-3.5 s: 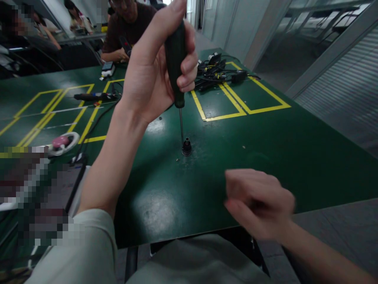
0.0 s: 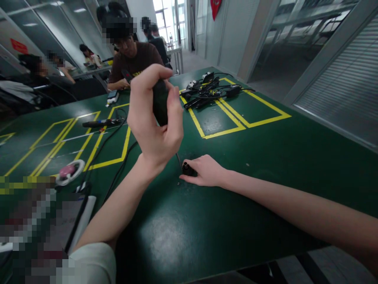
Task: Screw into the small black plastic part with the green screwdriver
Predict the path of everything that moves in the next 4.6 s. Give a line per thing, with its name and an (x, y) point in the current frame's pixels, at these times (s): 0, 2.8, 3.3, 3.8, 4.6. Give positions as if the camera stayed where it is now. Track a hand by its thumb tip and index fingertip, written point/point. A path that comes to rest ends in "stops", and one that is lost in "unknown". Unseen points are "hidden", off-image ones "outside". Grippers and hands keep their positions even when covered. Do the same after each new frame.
green-handled screwdriver: hidden hidden (150, 100) (176, 129) (159, 124)

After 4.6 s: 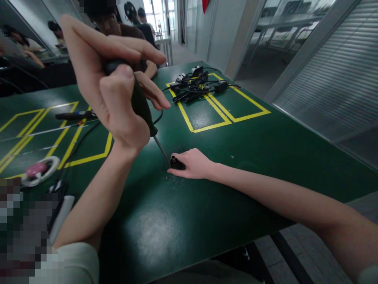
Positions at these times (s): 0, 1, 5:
green-handled screwdriver: (144, 113) (157, 118) (152, 121)
left hand: (122, 59)/(131, 49) (153, 80)/(179, 53) (150, 89)/(162, 72)
right hand: (167, 171)/(174, 164) (174, 173)/(174, 165) (172, 173)/(175, 165)

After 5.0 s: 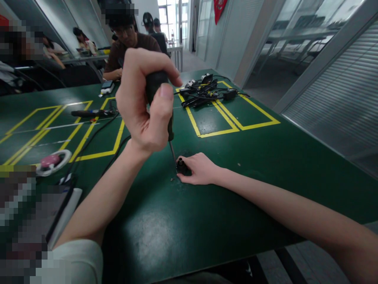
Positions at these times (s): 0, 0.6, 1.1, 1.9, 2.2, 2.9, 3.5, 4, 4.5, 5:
green-handled screwdriver: (168, 122) (166, 125) (166, 112) (171, 124) (164, 108) (163, 108) (169, 123) (163, 109) stops
left hand: (171, 92)/(180, 78) (169, 90)/(194, 77) (184, 84)/(201, 68) (179, 87)/(198, 76) (177, 87)/(192, 62) (179, 80)/(183, 78) (169, 83)/(196, 65) (177, 80)/(185, 78) (179, 81)/(190, 75) (174, 81)/(188, 62)

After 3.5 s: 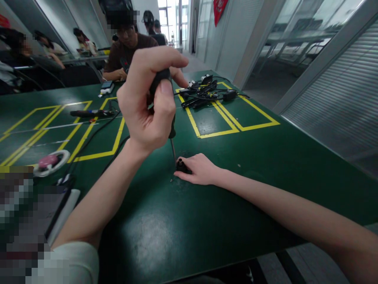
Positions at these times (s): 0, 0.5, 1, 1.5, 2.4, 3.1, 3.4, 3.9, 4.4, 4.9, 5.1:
green-handled screwdriver: (169, 123) (164, 109) (161, 110) (163, 110) (169, 122) (172, 119) (171, 113) (173, 120) (165, 109) (166, 118) (166, 109)
left hand: (170, 82)/(198, 65) (178, 80)/(186, 78) (180, 80)/(191, 75) (175, 81)/(189, 62) (174, 83)/(199, 53) (180, 83)/(204, 56) (188, 82)/(200, 58) (175, 80)/(200, 56) (185, 81)/(186, 76) (167, 77)/(184, 71) (186, 83)/(204, 79)

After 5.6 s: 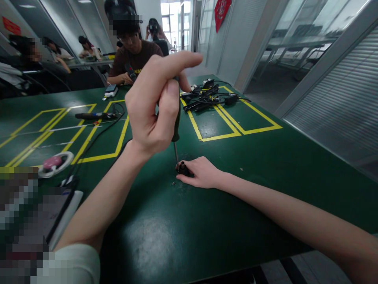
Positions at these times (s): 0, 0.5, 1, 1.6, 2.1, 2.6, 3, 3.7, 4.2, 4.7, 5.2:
green-handled screwdriver: (175, 125) (168, 114) (173, 126) (168, 122) (172, 127) (166, 116) (162, 113) (162, 119) (171, 114) (169, 120) (169, 123)
left hand: (176, 80)/(209, 55) (186, 86)/(203, 82) (176, 89)/(209, 59) (182, 83)/(200, 66) (178, 99)/(196, 86) (129, 99)/(165, 60) (184, 94)/(197, 73) (182, 88)/(190, 98) (188, 93)/(209, 69) (177, 85)/(201, 50) (167, 76)/(189, 74)

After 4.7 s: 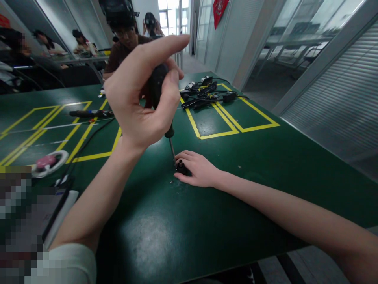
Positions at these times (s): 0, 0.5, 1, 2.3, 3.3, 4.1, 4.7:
left hand: (173, 79)/(198, 40) (162, 68)/(186, 67) (178, 72)/(181, 68) (161, 53)/(182, 82) (163, 57)/(195, 54) (171, 69)/(194, 52) (167, 61)/(194, 84)

